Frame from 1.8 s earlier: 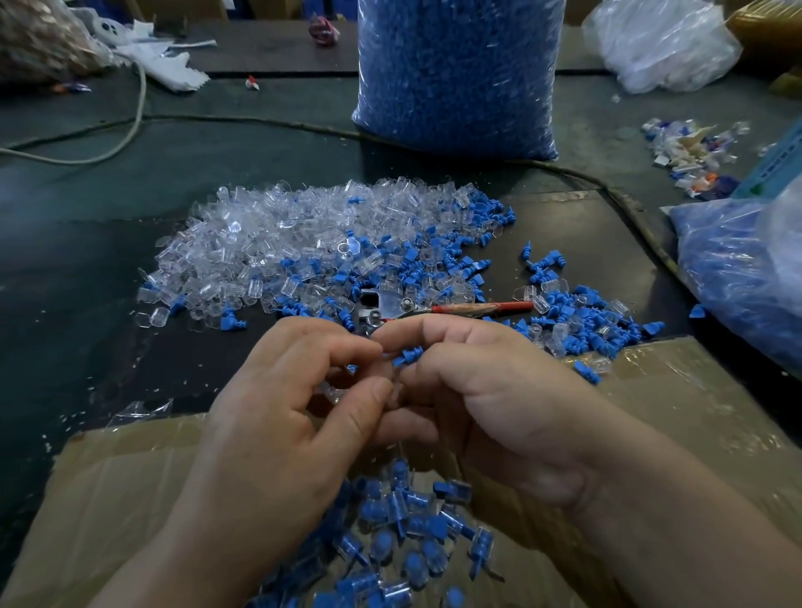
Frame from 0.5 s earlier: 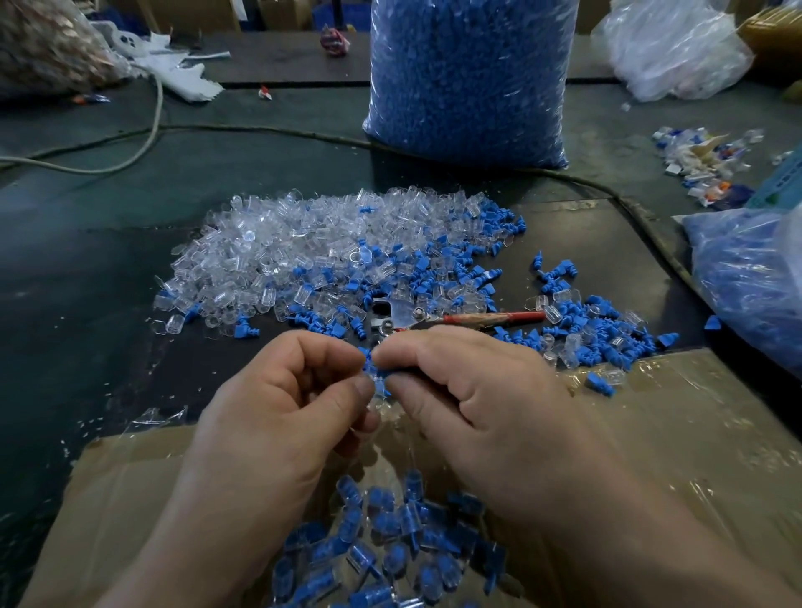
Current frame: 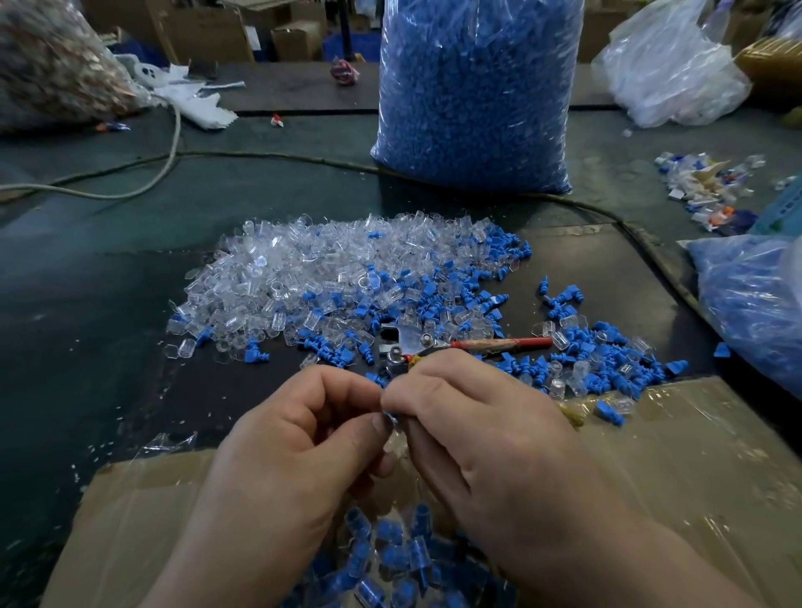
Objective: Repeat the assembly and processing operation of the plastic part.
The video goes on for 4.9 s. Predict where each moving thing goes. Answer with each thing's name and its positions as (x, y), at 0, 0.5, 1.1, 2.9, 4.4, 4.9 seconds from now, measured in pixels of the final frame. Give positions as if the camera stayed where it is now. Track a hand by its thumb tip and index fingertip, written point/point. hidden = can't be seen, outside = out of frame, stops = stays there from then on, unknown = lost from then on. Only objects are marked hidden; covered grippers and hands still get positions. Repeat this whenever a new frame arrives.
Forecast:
pliers with red and yellow taped handles: (456, 345) (456, 345) (448, 363) stops
small blue plastic plug: (387, 415) (374, 403) (361, 394) (351, 395) hidden hidden
left hand: (392, 435)/(392, 404) (404, 419)/(371, 397) (372, 419)/(355, 397) (342, 404)/(343, 392) (391, 432)/(386, 432) (388, 468)/(377, 452)
right hand: (396, 415)/(374, 402) (403, 415)/(369, 368) (456, 400)/(459, 327) (446, 395)/(471, 343) (413, 420)/(450, 463) (383, 473)/(408, 466)

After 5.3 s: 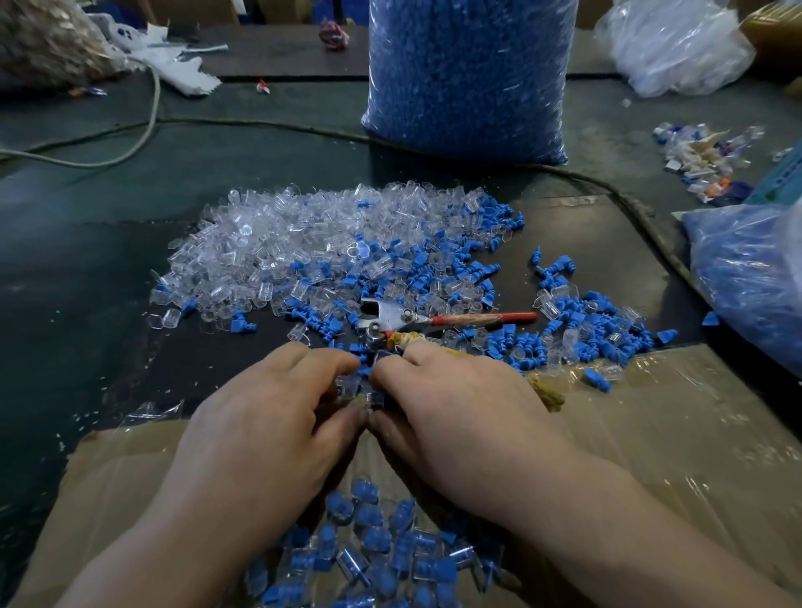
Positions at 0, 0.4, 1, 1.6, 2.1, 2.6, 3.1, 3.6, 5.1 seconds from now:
pliers with red and yellow taped handles: (434, 328) (434, 328) (434, 328) (430, 336) (437, 319) (407, 353) (411, 358) (416, 356) (441, 310)
small blue plastic plug: hidden hidden (370, 378) (331, 351) (328, 351) (316, 329) (331, 332) (350, 370) hidden
left hand: (369, 409)/(370, 360) (367, 398)/(371, 371) (371, 394)/(366, 363) (327, 369)/(318, 365) (330, 377)/(323, 356) (323, 345)/(304, 338) (328, 360)/(323, 348) (342, 383)/(348, 370) (388, 452)/(373, 435)
right hand: (352, 404)/(370, 385) (355, 407)/(374, 396) (378, 367)/(374, 370) (430, 368)/(444, 301) (445, 357)/(446, 314) (423, 401)/(406, 328) (423, 405)/(407, 340) (420, 387)/(432, 338) (382, 401)/(384, 338)

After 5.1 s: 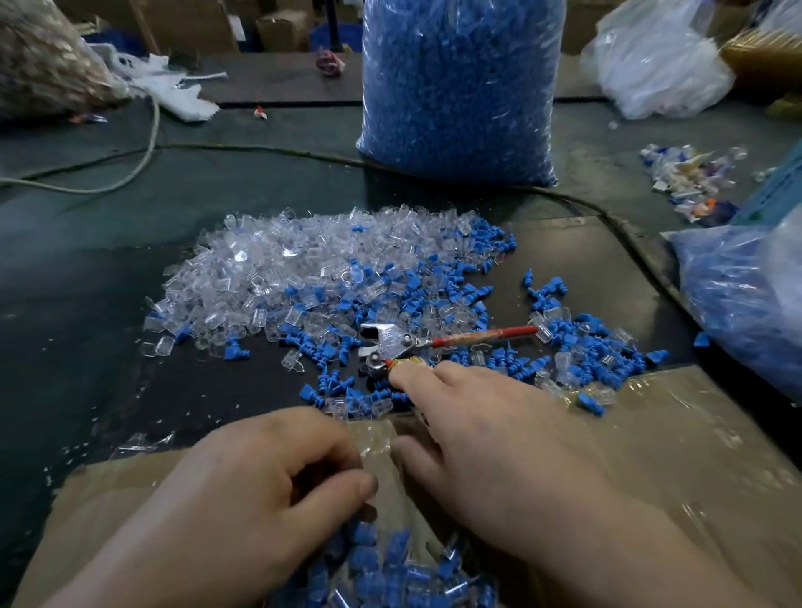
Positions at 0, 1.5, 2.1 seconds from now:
left hand: (378, 483)/(364, 465) (379, 442)/(391, 371) (339, 402)/(345, 394)
right hand: (373, 430)/(375, 365) (359, 397)/(382, 396) (365, 414)/(346, 387)

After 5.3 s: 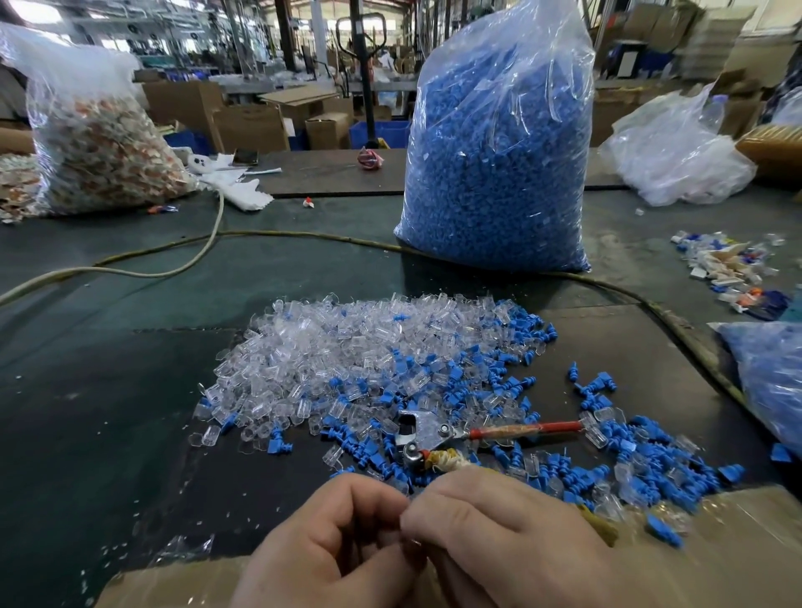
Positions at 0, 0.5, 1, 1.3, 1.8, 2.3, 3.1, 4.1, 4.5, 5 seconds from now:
pliers with red and yellow taped handles: (464, 446) (460, 455) (465, 419) (455, 485) (452, 508) (458, 483) (461, 460) stops
small blue and clear plastic part: hidden (394, 516) (366, 481) (362, 478) (373, 487) (389, 522) (411, 528) hidden hidden hidden

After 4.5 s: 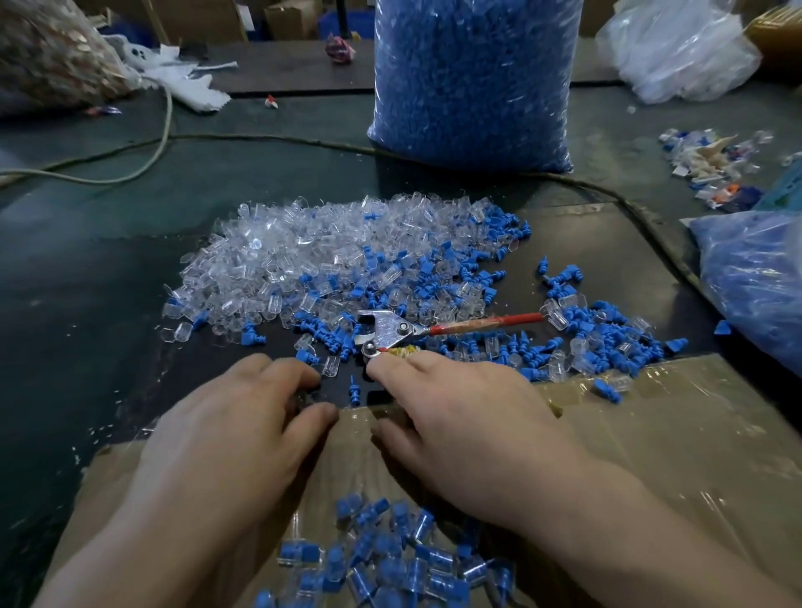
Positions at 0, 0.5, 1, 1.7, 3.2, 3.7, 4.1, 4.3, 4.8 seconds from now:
pliers with red and yellow taped handles: (429, 338) (429, 338) (429, 338) (429, 338) (419, 342) (405, 309) (396, 360) (394, 364) (392, 367)
small blue and clear plastic part: hidden hidden hidden hidden (340, 365) (320, 352) (313, 348) stops
left hand: (342, 393)/(321, 370) (315, 374)/(314, 378) (328, 368)/(332, 346) (275, 345)/(283, 347) (342, 380)/(330, 361) (317, 367)/(312, 351) (314, 367)/(313, 351) (309, 369)/(311, 350) (310, 360)/(305, 344)
right hand: (356, 418)/(352, 369) (346, 395)/(361, 385) (353, 395)/(363, 390) (322, 382)/(333, 372) (429, 374)/(439, 285) (434, 362)/(430, 318) (431, 401)/(407, 329) (420, 405)/(397, 329) (418, 407)/(405, 365)

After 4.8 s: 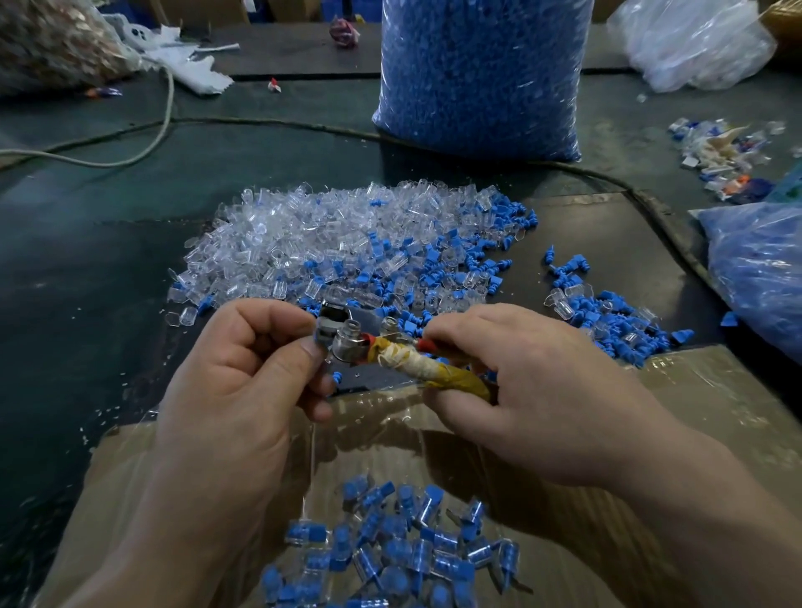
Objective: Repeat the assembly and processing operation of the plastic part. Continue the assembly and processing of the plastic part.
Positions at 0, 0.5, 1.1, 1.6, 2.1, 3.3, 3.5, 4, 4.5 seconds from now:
pliers with red and yellow taped handles: (401, 351) (426, 346) (401, 329) (401, 329) (401, 329) (418, 329) (414, 348) stops
small blue and clear plastic part: (318, 333) (323, 359) (377, 368) (372, 383) hidden (314, 315) (315, 315) (317, 315) (331, 320)
left hand: (318, 343)/(313, 328) (313, 377)/(325, 361) (366, 349)/(373, 339) (360, 358)/(359, 407) (375, 371)/(378, 386) (307, 331)/(301, 319) (292, 332)/(295, 317) (295, 332)/(299, 319) (310, 339)/(315, 319)
right hand: (426, 390)/(412, 351) (425, 377)/(433, 322) (396, 370)/(401, 369) (377, 373)/(409, 407) (381, 385)/(409, 392) (447, 376)/(431, 336) (440, 392)/(418, 333) (438, 392)/(413, 325) (438, 396)/(413, 326)

